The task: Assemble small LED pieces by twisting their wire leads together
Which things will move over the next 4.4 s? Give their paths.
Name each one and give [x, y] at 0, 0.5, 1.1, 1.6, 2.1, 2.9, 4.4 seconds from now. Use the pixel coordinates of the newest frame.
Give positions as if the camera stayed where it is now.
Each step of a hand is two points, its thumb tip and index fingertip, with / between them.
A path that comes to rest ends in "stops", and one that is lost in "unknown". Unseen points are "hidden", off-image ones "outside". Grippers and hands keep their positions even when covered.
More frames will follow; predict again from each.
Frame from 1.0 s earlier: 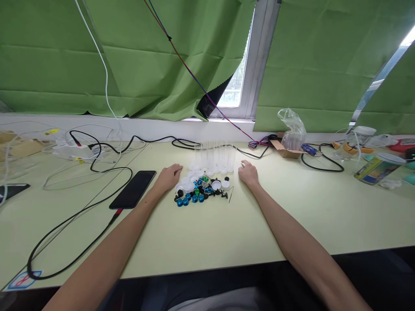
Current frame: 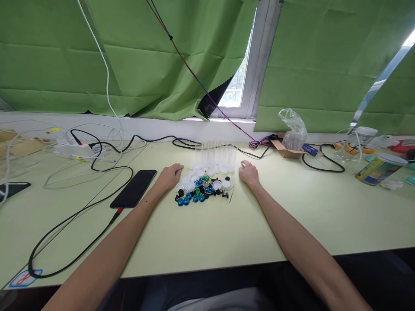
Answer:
left hand: [180, 170]/[185, 169] [181, 170]/[186, 169] [185, 165]/[187, 166] [209, 183]/[206, 188] [211, 189]/[208, 191] [212, 188]/[208, 192] [222, 195]/[223, 193]

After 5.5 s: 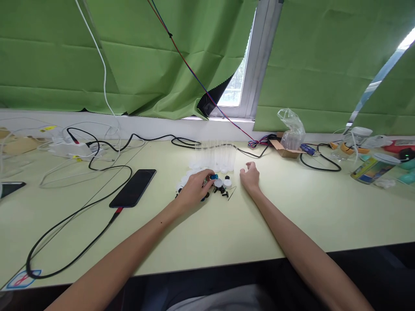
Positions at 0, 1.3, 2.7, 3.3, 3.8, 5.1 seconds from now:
blue round LED holder: [213, 176] [211, 171] [203, 167] stops
left hand: [214, 179]/[216, 177] [213, 175]/[212, 171] [208, 169]/[206, 168] stops
right hand: [245, 169]/[245, 164] [213, 168]/[214, 171] [215, 182]/[214, 187] [213, 184]/[207, 183] [213, 185]/[207, 185] [211, 185]/[203, 186]

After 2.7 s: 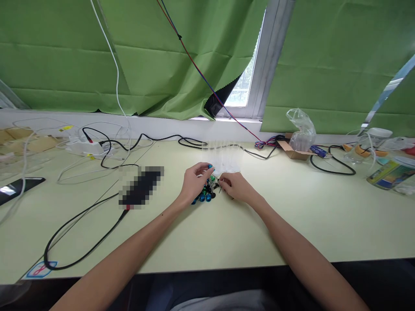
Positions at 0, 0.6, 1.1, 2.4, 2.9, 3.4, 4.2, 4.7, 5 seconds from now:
right hand: [221, 182]/[220, 187] [220, 184]/[213, 183] [220, 185]/[214, 185] [218, 185]/[210, 186] [220, 185]/[208, 181] [217, 184]/[211, 182] [220, 171]/[217, 172] [224, 168]/[222, 158] [225, 166]/[224, 160]

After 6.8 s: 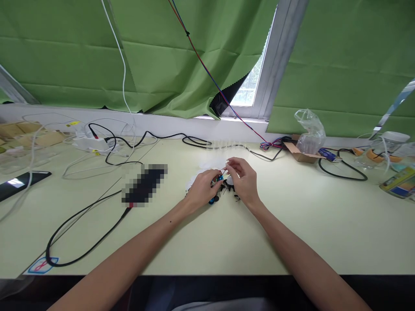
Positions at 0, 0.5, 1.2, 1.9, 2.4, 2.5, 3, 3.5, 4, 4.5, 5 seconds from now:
blue round LED holder: [220, 178] [220, 177] [220, 177] [220, 175] [218, 173] [217, 170] [214, 166] stops
small LED with wire leads: [225, 171] [225, 170] [225, 169] [224, 168] [224, 164] [221, 161] [214, 157] stops
left hand: [221, 180]/[223, 177] [221, 180]/[224, 177] [221, 180]/[224, 177] [221, 178]/[224, 175] [220, 175]/[224, 171] [219, 173]/[221, 169] [219, 170]/[217, 166] [219, 169]/[217, 167] stops
right hand: [229, 166]/[228, 161] [229, 167]/[227, 162] [229, 167]/[227, 162] [233, 165]/[227, 158] [233, 165]/[232, 152] [235, 164]/[236, 152] [226, 177]/[223, 177] [225, 182]/[220, 183] [230, 183]/[220, 185] [231, 182]/[223, 186] [234, 182]/[226, 188]

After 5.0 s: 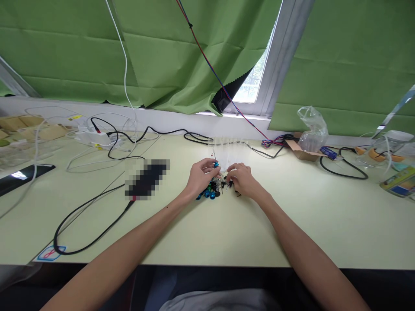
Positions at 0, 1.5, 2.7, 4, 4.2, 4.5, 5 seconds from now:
blue round LED holder: [216, 164] [216, 164] [217, 165] [223, 170] [223, 171] [223, 171] [223, 174]
small LED with wire leads: [215, 155] [215, 155] [216, 156] [222, 161] [223, 161] [223, 162] [225, 165]
left hand: [223, 168]/[219, 164] [223, 168]/[219, 165] [223, 170]/[219, 166] [229, 173]/[226, 169] [228, 175]/[226, 170] [228, 175]/[227, 172] [229, 178]/[227, 176]
right hand: [235, 178]/[227, 184] [225, 178]/[221, 178] [224, 177]/[223, 179] [226, 164]/[228, 170] [226, 164]/[229, 170] [226, 166]/[229, 173] [225, 169]/[228, 175]

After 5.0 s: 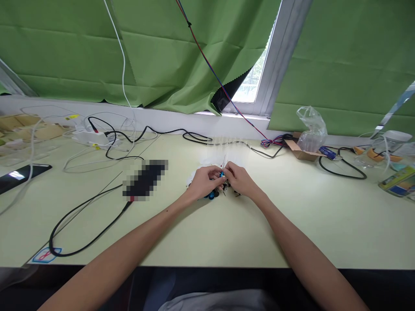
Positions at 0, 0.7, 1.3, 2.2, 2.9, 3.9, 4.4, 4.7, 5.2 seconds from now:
left hand: [228, 178]/[226, 176] [228, 181]/[226, 178] [230, 179]/[226, 176] [228, 172]/[226, 173] [225, 168]/[225, 174] stops
right hand: [224, 170]/[227, 175] [224, 170]/[227, 176] [224, 168]/[228, 175] [228, 161]/[227, 170] [226, 163]/[225, 173] stops

